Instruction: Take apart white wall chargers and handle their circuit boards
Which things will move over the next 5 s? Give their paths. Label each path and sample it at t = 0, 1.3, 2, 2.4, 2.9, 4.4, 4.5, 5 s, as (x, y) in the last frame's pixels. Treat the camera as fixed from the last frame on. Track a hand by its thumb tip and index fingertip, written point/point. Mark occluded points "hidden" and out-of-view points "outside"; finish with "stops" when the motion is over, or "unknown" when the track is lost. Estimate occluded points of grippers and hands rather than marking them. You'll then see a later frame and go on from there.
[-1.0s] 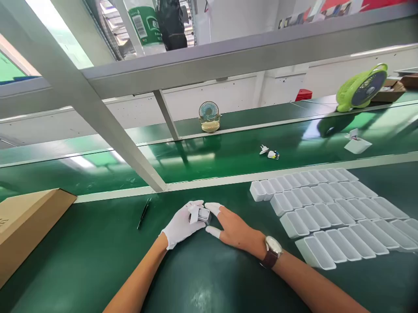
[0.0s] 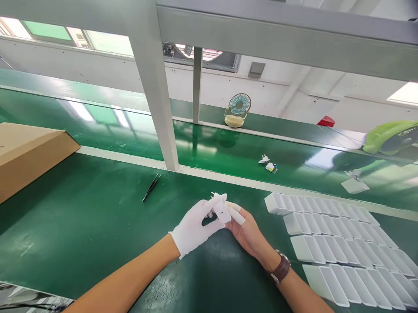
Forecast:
white wall charger: (221, 210) (96, 129) stops
circuit board with white plug: (270, 166) (270, 166) (220, 155) (217, 162) (227, 193) (237, 209) (233, 212) (238, 212)
right hand: (230, 208)/(221, 202) (221, 226)/(220, 214) (223, 236)/(217, 225) (221, 233)/(216, 226) (218, 245)/(217, 239) (244, 231)/(258, 206) (240, 244)/(255, 214) (243, 228)/(237, 202)

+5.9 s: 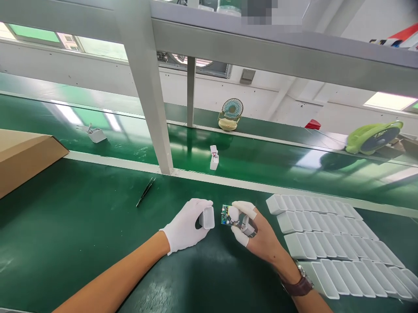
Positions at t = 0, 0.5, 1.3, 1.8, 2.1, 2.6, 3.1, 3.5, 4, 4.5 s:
circuit board with white plug: (231, 216) (226, 222) (226, 223) (226, 224) (225, 224) (224, 224) (223, 225) (210, 218) (208, 215) (208, 214)
white charger casing: (208, 218) (209, 220) (210, 222) (211, 224) (211, 224) (211, 223) (213, 225) stops
left hand: (204, 227)/(212, 205) (208, 227)/(217, 209) (207, 228)/(218, 208) (207, 230)/(220, 211) (208, 230)/(220, 211) (208, 229)/(220, 212) (215, 234)/(222, 216) (211, 230)/(218, 225) (211, 219)/(214, 210) (215, 219)/(215, 204)
right hand: (237, 228)/(234, 205) (234, 236)/(230, 217) (234, 234)/(229, 212) (232, 236)/(228, 211) (232, 235)/(227, 212) (232, 236)/(226, 213) (224, 239)/(226, 209) (233, 224)/(227, 209) (222, 236)/(212, 227) (220, 233)/(214, 216)

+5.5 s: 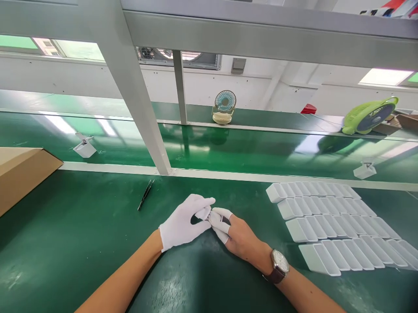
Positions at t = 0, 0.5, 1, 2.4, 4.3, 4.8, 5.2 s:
circuit board with white plug: (205, 214) (210, 205) (210, 205) (213, 212) (205, 228) (207, 230) (204, 230)
left hand: (207, 221)/(216, 202) (210, 224)/(205, 189) (219, 225)/(216, 198) (213, 221)/(215, 204) unknown
right hand: (218, 229)/(206, 218) (221, 222)/(214, 210) (225, 210)/(216, 205) (219, 227)/(211, 214) (226, 250)/(222, 244) (224, 276)/(208, 275) (230, 255)/(219, 245)

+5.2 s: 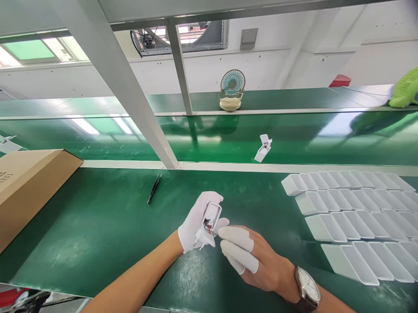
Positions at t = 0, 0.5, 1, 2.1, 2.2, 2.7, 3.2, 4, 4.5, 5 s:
circuit board with white plug: (208, 227) (205, 226) hidden (224, 230) (223, 230) (224, 234) (220, 229) hidden hidden hidden
white charger casing: hidden (210, 216) hidden (219, 222) (218, 222) (220, 226) (217, 218) hidden hidden (208, 260)
blue-handled pliers: hidden hidden hidden hidden hidden hidden hidden outside (12, 49) (192, 204)
right hand: (236, 254)/(222, 246) (236, 244)/(227, 232) (235, 233)/(226, 216) (233, 239)/(238, 243) (231, 237)/(237, 241) (227, 237)/(237, 243) (223, 234)/(234, 240) unknown

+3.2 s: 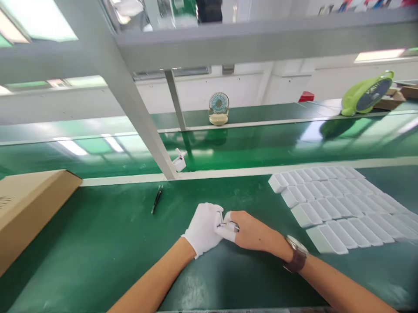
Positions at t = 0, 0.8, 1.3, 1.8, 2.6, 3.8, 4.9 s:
circuit board with white plug: (222, 226) hidden hidden hidden (232, 229) (231, 241) (233, 244)
white charger casing: (218, 220) hidden hidden (215, 234) (219, 223) (221, 244) (226, 255)
blue-handled pliers: hidden outside (97, 104) (203, 187) (278, 221) (253, 234) (246, 239)
left hand: (224, 223)/(220, 228) outside unknown

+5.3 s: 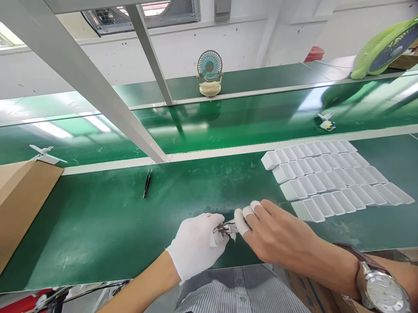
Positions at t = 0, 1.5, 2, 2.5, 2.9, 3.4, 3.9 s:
circuit board with white plug: (223, 230) hidden hidden (309, 216) (248, 197) (243, 193) (247, 198)
white charger casing: (216, 236) hidden hidden hidden (195, 195) stops
blue-handled pliers: (234, 227) hidden hidden (376, 218) (269, 210) (262, 207) (256, 236)
left hand: (223, 235)/(221, 231) (217, 291)/(218, 301) outside/(228, 310) (181, 252)/(197, 224) (202, 198)/(201, 175) (173, 204)/(172, 183) (233, 230)/(240, 221)

